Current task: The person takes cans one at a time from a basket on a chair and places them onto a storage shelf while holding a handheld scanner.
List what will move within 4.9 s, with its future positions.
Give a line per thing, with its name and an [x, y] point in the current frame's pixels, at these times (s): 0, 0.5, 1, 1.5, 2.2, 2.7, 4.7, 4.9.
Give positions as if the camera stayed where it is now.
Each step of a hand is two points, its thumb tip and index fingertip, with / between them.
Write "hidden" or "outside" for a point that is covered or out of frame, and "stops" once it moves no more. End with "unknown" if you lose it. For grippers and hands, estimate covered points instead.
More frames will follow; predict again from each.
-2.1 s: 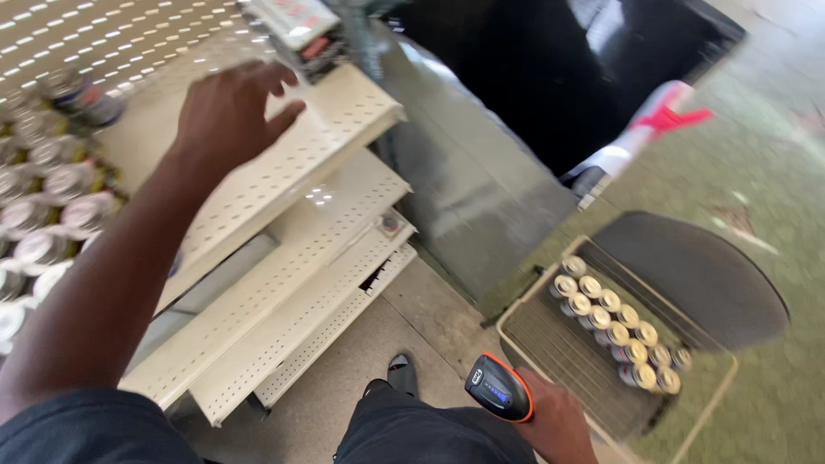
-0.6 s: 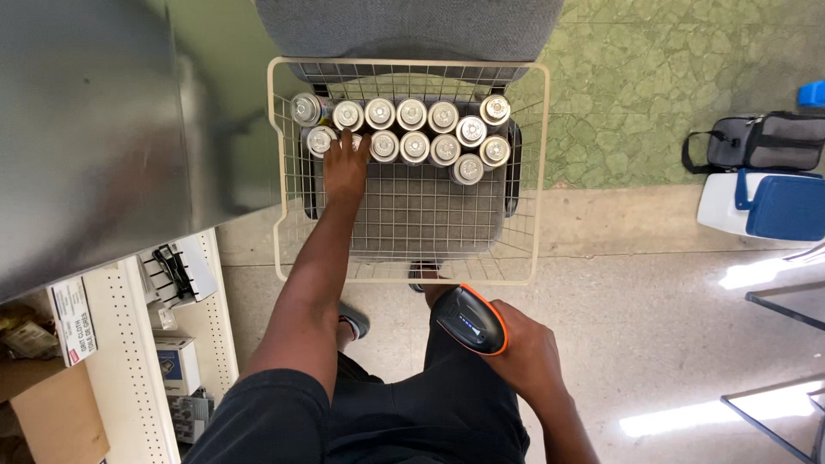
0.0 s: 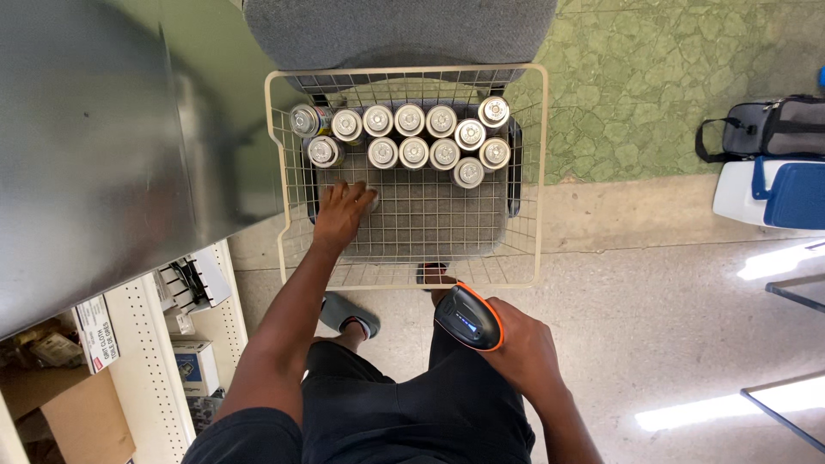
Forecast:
black and orange handheld scanner: [469, 317] [463, 320] [462, 315] [463, 316] [399, 363] [297, 414] outside outside
blue-label can with silver cap: [366, 201] [369, 209] [366, 208] [358, 214] [280, 277] [114, 452] outside outside
left hand: [356, 208]/[372, 192] [381, 220]/[365, 196] [384, 224]/[353, 194] [364, 224]/[350, 201] [267, 287]/[265, 258] outside outside outside
right hand: [474, 335]/[485, 328] [466, 337]/[478, 331] [467, 334]/[477, 327] [473, 332]/[483, 327] [425, 364]/[430, 362] [322, 432]/[312, 407] outside outside

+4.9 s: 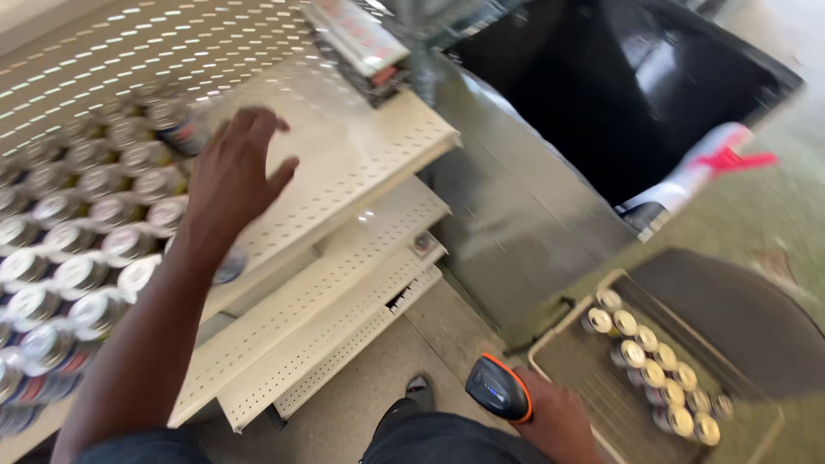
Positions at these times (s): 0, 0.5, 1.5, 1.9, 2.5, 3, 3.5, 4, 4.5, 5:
black and orange handheld scanner: [499, 388] [592, 435] outside outside outside outside [633, 454] [576, 421] [537, 393] [504, 387]
blue-label can with silver cap: [629, 354] [629, 354] [629, 354] [626, 346] [615, 380] [591, 368] [537, 348] [482, 331] [433, 319] [272, 175]
left hand: [291, 162]/[281, 132] [527, 321]/[543, 318] [607, 370]/[603, 337] [623, 362]/[611, 337] [608, 378]/[603, 371] [582, 364]/[586, 362] [531, 347]/[538, 340] [479, 329]/[486, 318] [440, 329]/[435, 293] [289, 187]/[258, 152]
right hand: [505, 411]/[515, 394] [587, 453]/[608, 461] outside outside outside outside outside [582, 443]/[600, 435] [542, 418]/[552, 393] [518, 408]/[505, 372]

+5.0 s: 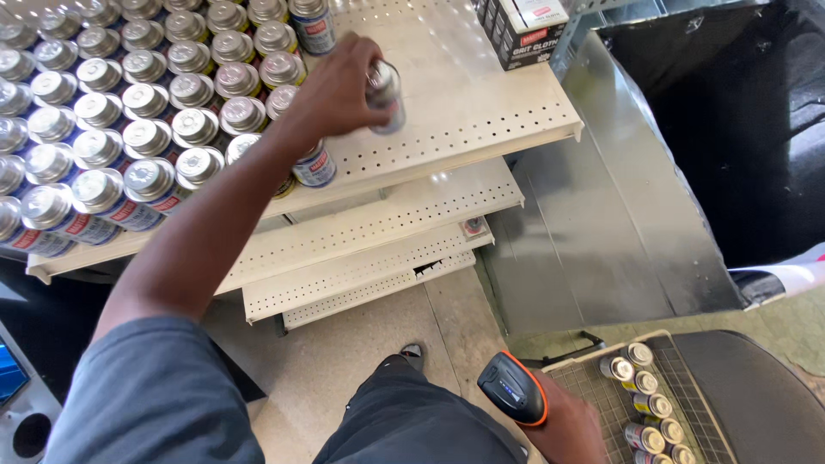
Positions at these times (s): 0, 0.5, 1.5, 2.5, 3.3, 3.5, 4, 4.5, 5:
black and orange handheld scanner: [513, 388] [515, 387] [555, 451] outside outside outside outside outside outside
blue-label can with silver cap: [384, 97] [329, 52] [344, 42] stops
blue-label can with silver cap: [646, 438] [646, 438] [646, 438] [646, 438] [635, 437] [636, 447] [661, 454] [662, 436] [632, 395]
left hand: [392, 115]/[377, 69] [339, 60]/[311, 14] [428, 88]/[430, 72] [606, 426]/[626, 429] [616, 431]/[641, 435] [623, 445]/[643, 440] [660, 449]/[666, 447] [665, 432]/[670, 430] [620, 399]/[634, 381]
right hand: [520, 412]/[519, 375] [519, 417]/[525, 386] [543, 463]/outside outside outside outside outside outside outside

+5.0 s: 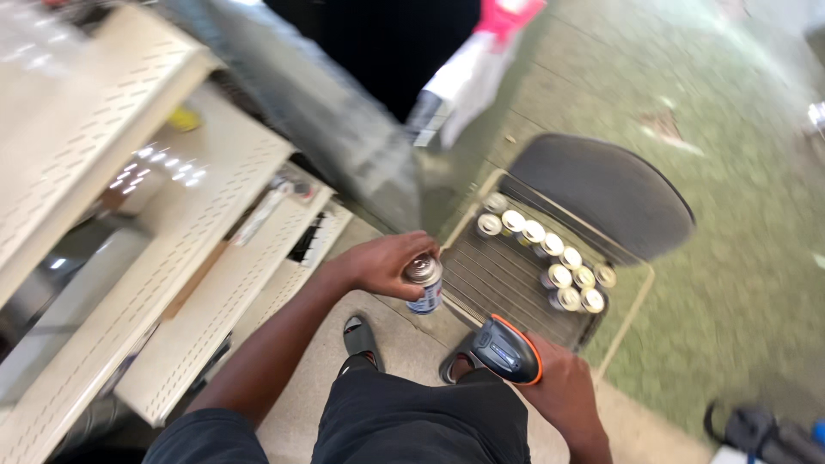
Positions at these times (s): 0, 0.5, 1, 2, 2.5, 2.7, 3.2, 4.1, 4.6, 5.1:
black and orange handheld scanner: [507, 349] [392, 317] [357, 321] [383, 323] [457, 340] [518, 360] [585, 401] [590, 406] stops
blue-label can with silver cap: [423, 282] [103, 253] outside outside hidden hidden hidden hidden hidden hidden
left hand: [420, 291]/[434, 262] [148, 259]/[122, 210] outside outside [295, 202]/[299, 193] [408, 237]/[416, 225] [513, 306]/[529, 291] [561, 313]/[571, 289] [555, 324]/[560, 293] [548, 301]/[546, 285]
right hand: [502, 369]/[517, 351] [409, 333]/[401, 313] [370, 336]/[369, 318] [397, 337]/[393, 319] [450, 362]/[467, 345] [504, 373]/[521, 360] [573, 417]/[592, 416] [590, 419]/[594, 415] [588, 420]/[592, 421] [584, 427]/[594, 426]

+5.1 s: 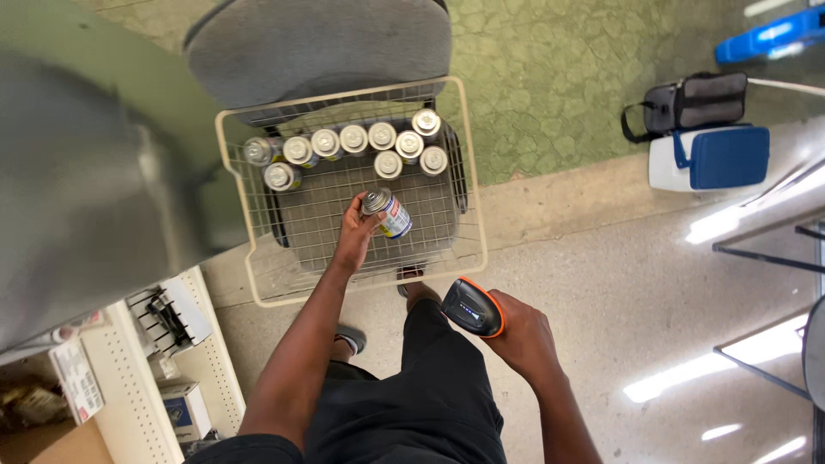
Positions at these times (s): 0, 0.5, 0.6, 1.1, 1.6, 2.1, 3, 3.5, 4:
black and orange handheld scanner: [473, 307] [415, 327] [404, 338] [336, 397] [276, 432] outside outside outside [240, 447]
blue-label can with silver cap: [387, 214] [321, 272] [305, 284] [226, 336] outside outside outside outside outside
left hand: [384, 214]/[374, 194] [313, 266]/[323, 249] [299, 277]/[308, 261] [223, 332]/[225, 295] outside/[99, 424] outside outside outside outside
right hand: [478, 328]/[487, 318] [424, 353]/[431, 329] [413, 363]/[419, 339] [359, 408]/[353, 391] [295, 453]/[295, 423] outside outside/[207, 456] outside/[219, 449] outside/[269, 439]

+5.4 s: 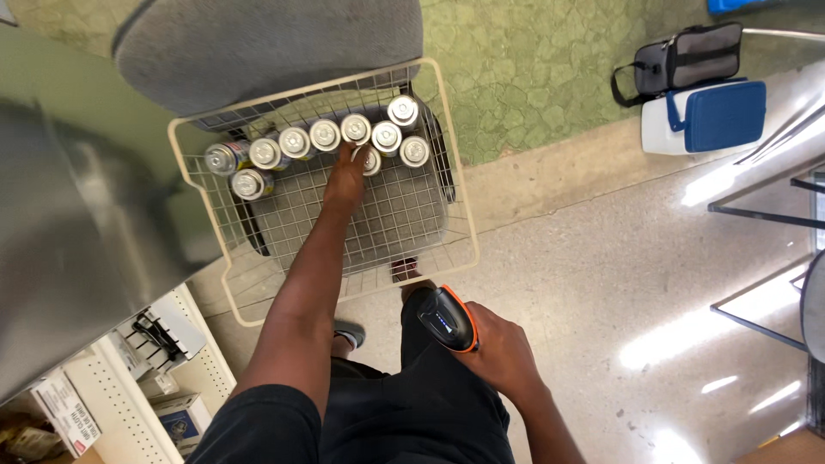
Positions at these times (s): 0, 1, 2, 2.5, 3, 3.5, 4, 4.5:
black and orange handheld scanner: [447, 318] [448, 304] [356, 356] [251, 446] outside outside outside [254, 449]
blue-label can with silver cap: [366, 160] [361, 221] [241, 354] outside outside outside outside outside
left hand: [352, 180]/[368, 147] [361, 213]/[370, 196] [250, 348]/[250, 301] outside outside outside outside outside
right hand: [445, 340]/[456, 323] [457, 327]/[466, 311] [371, 378]/[373, 356] [276, 461]/[267, 430] outside outside outside/[211, 462] outside/[254, 432]

